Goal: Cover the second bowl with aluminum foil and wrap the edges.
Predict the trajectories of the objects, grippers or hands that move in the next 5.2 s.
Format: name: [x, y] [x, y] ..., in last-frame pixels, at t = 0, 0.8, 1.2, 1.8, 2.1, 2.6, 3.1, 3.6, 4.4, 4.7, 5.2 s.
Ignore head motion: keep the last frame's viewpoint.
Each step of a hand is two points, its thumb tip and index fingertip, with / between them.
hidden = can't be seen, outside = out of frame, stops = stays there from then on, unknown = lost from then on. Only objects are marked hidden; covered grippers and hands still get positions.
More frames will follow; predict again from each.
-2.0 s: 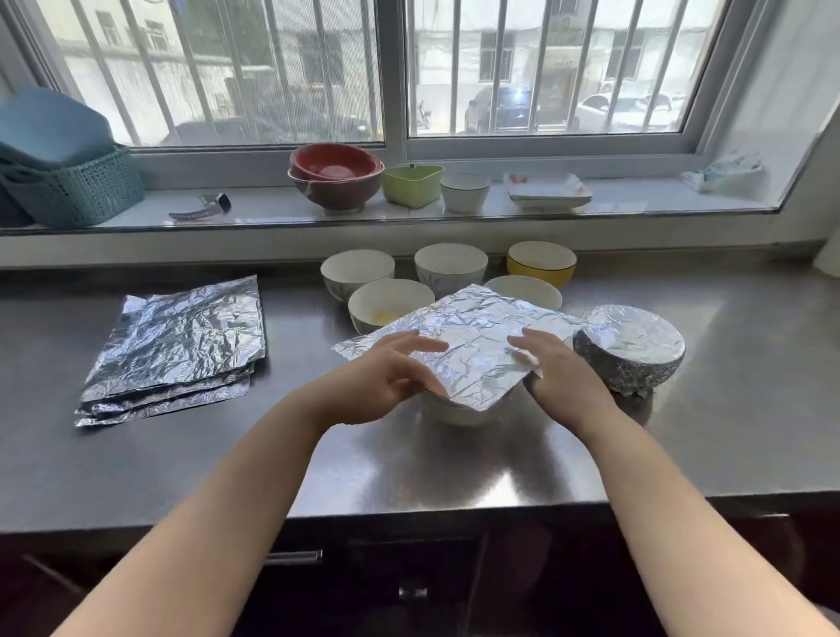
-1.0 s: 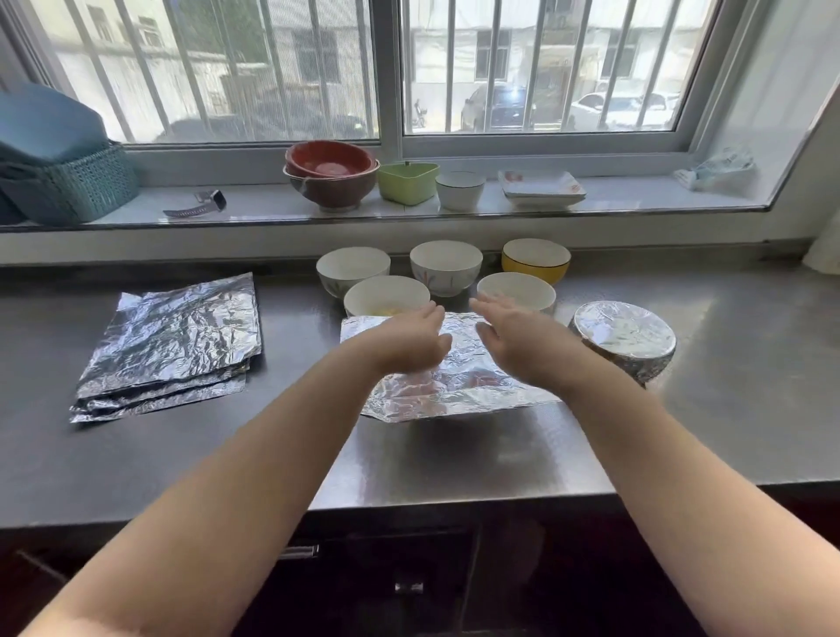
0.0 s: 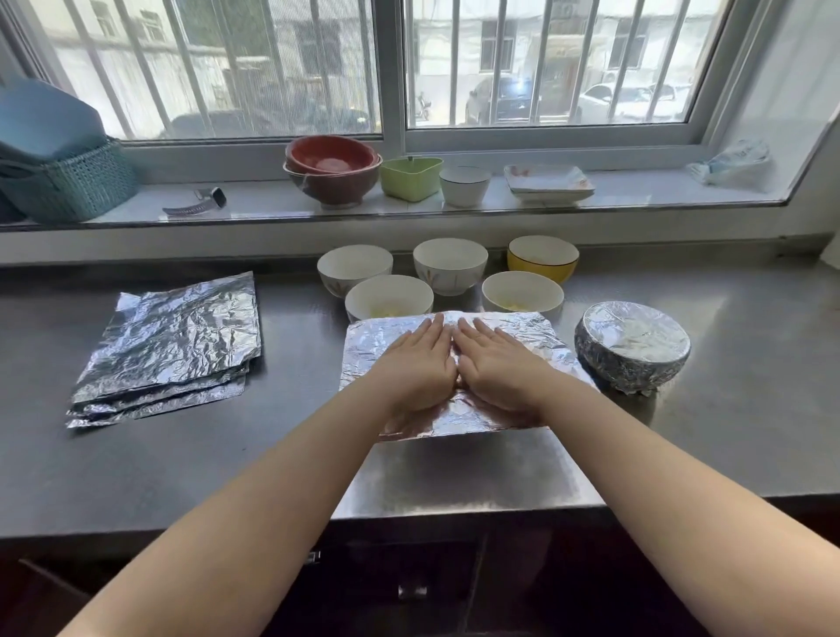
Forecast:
left hand: [449, 351]/[447, 322] [458, 353]/[462, 321] [471, 395]/[456, 320] [454, 417]/[452, 325] [454, 420]/[455, 329] [441, 426]/[425, 336] [452, 428]/[427, 353] [452, 440]/[432, 343] [437, 445]/[411, 345] [441, 385]/[398, 306] [495, 416]/[455, 327]
right hand: [462, 352]/[454, 323] [456, 359]/[462, 324] [459, 406]/[455, 319] [483, 424]/[468, 323] [485, 426]/[475, 321] [482, 425]/[493, 320] [483, 435]/[502, 344] [478, 436]/[514, 333] [485, 442]/[525, 329] [532, 325]/[525, 300] [454, 328]/[445, 321]

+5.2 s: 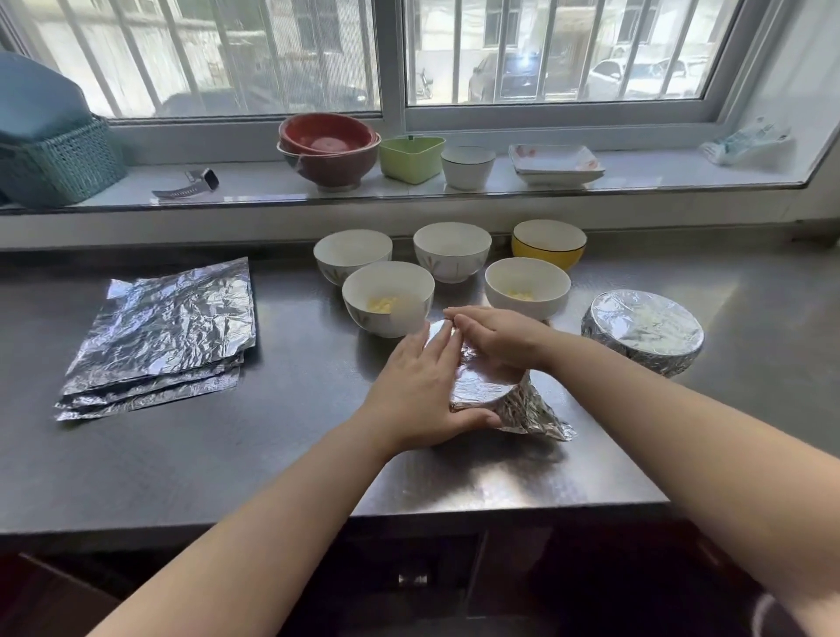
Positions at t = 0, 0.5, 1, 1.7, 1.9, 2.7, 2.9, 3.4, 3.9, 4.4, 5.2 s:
left hand: [498, 413]/[457, 318] [486, 427]/[452, 322] [399, 414]/[412, 313] [458, 343]/[444, 313] [456, 341]/[444, 313] [452, 334]/[455, 323] [441, 328]/[451, 323] [419, 332]/[436, 331] [422, 336]/[441, 352] [421, 335]/[445, 352] [427, 319]/[429, 321]
right hand: [456, 319]/[447, 311] [472, 308]/[459, 321] [497, 309]/[496, 347] [466, 335]/[454, 311] [466, 336]/[455, 312] [473, 326]/[461, 317] [472, 320]/[461, 315] [474, 320]/[458, 321] stops

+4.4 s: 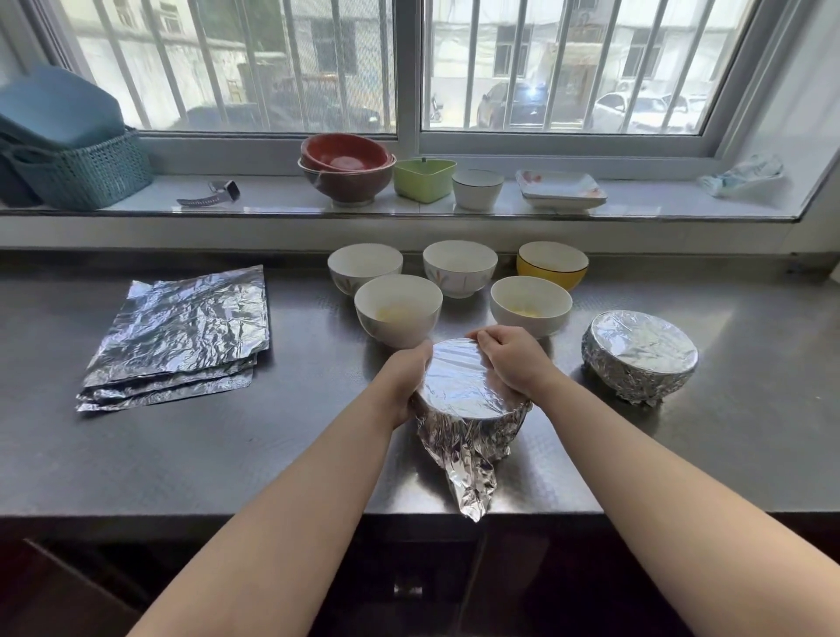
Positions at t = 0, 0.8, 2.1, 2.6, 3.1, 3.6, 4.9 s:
aluminum foil sheet: [470, 395] [471, 398] [476, 403] [474, 409] [462, 416] [464, 414] [468, 411]
left hand: [429, 344]/[452, 361] [437, 329]/[438, 331] [492, 431]/[464, 342] [481, 442]/[471, 347] [518, 427]/[498, 351] [521, 427]/[500, 353] [516, 414]/[491, 350]
right hand: [482, 332]/[466, 338] [483, 331]/[469, 334] [473, 345]/[486, 365] [499, 345]/[481, 372] [501, 359]/[500, 343] [517, 364]/[500, 356] [485, 431]/[510, 412]

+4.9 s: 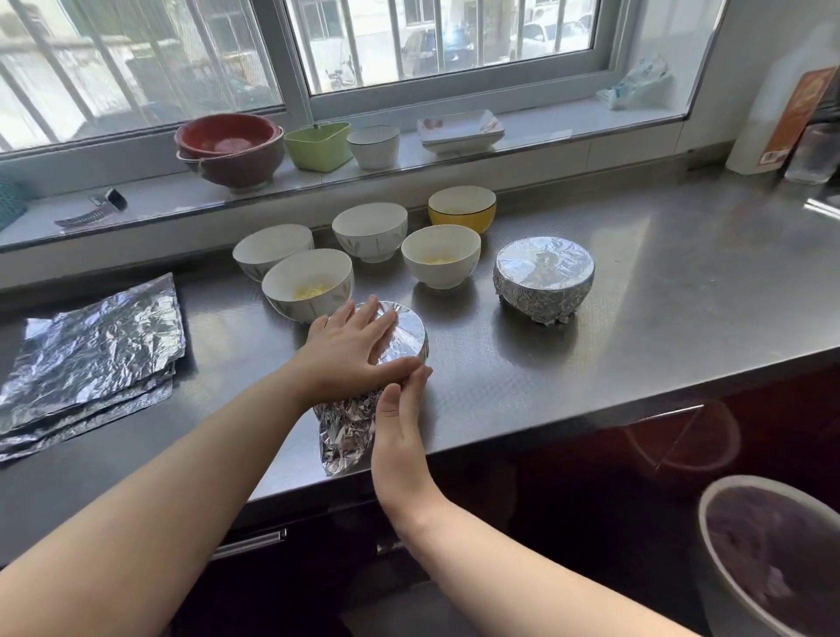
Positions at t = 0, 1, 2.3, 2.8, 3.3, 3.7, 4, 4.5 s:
left hand: [416, 359]/[398, 305] [414, 352]/[395, 302] [393, 324]/[391, 302] [386, 324]/[389, 301] [383, 325]/[389, 298] [389, 307]/[376, 296] [371, 304]/[379, 289] [365, 306]/[381, 294]
right hand: [385, 381]/[419, 359] [399, 376]/[418, 353] [414, 312]/[433, 298] [419, 289]/[412, 290] [408, 291]/[385, 296] [442, 293]/[432, 294] [406, 322]/[428, 306] [416, 333]/[424, 321]

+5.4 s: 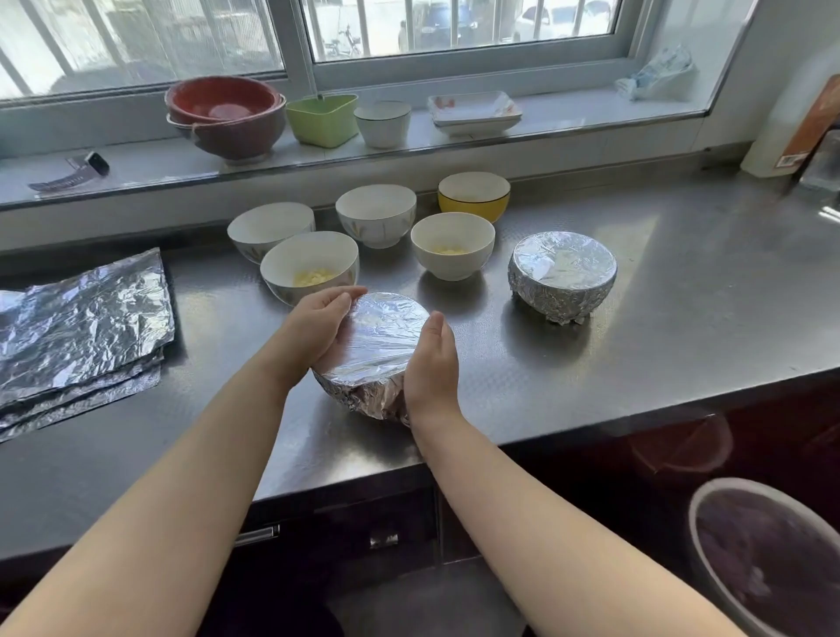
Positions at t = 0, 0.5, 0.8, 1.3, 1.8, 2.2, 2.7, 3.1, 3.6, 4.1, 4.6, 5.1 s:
left hand: [348, 298]/[371, 292] [333, 321]/[362, 299] [347, 302]/[364, 271] [359, 304]/[380, 292] [353, 301]/[372, 292] [375, 304]/[386, 282] [352, 300]/[376, 291] [350, 297]/[373, 291] [349, 296]/[368, 292] [381, 295]/[395, 293] [376, 292]/[391, 296] [341, 344]/[346, 333]
right hand: [437, 310]/[412, 312] [458, 306]/[406, 311] [459, 295]/[447, 284] [430, 322]/[428, 306] [467, 321]/[442, 318] [416, 293]/[428, 287] [446, 317]/[429, 304] [435, 329]/[404, 338] [438, 313]/[402, 332] [424, 283]/[400, 301] [421, 296]/[401, 325] [428, 307]/[407, 328]

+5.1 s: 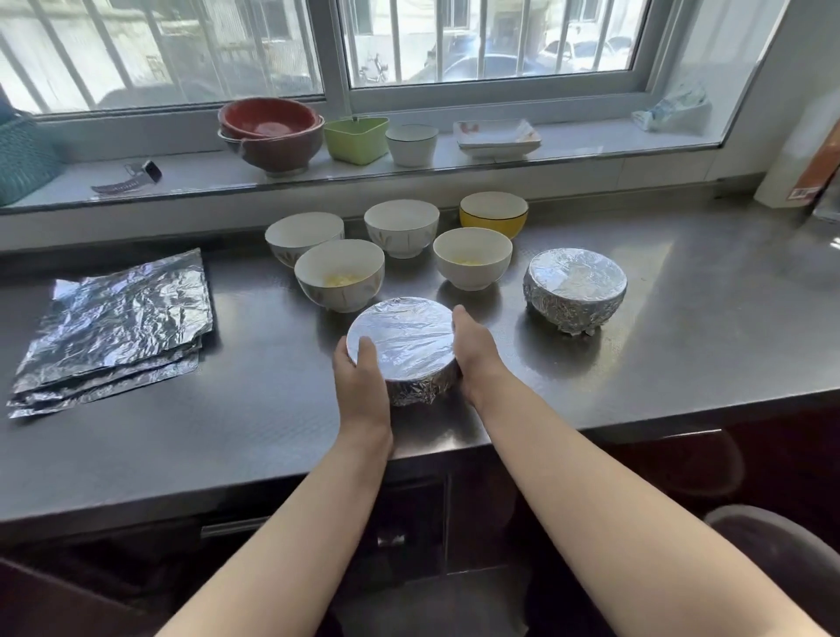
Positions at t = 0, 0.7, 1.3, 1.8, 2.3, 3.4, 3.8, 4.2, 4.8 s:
aluminum foil sheet: [406, 349] [410, 342] [417, 342] [420, 347] [413, 348] [416, 348] [415, 346] [418, 343] [427, 334]
white bowl: [406, 352] [410, 344] [417, 345] [420, 349] [413, 351] [416, 351] [415, 348] [418, 346] [427, 337]
left hand: [367, 338]/[371, 329] [374, 330]/[383, 320] [358, 316]/[394, 324] [366, 309]/[370, 290] [394, 294]/[411, 292] [378, 297]/[400, 294] [371, 277]/[392, 283] [377, 332]/[357, 325] [376, 310]/[380, 307]
right hand: [448, 309]/[427, 328] [460, 314]/[429, 318] [465, 307]/[437, 317] [489, 296]/[468, 317] [472, 324]/[467, 307] [478, 318]/[478, 307] [480, 323]/[471, 309] [459, 276]/[431, 283] [487, 291]/[472, 301]

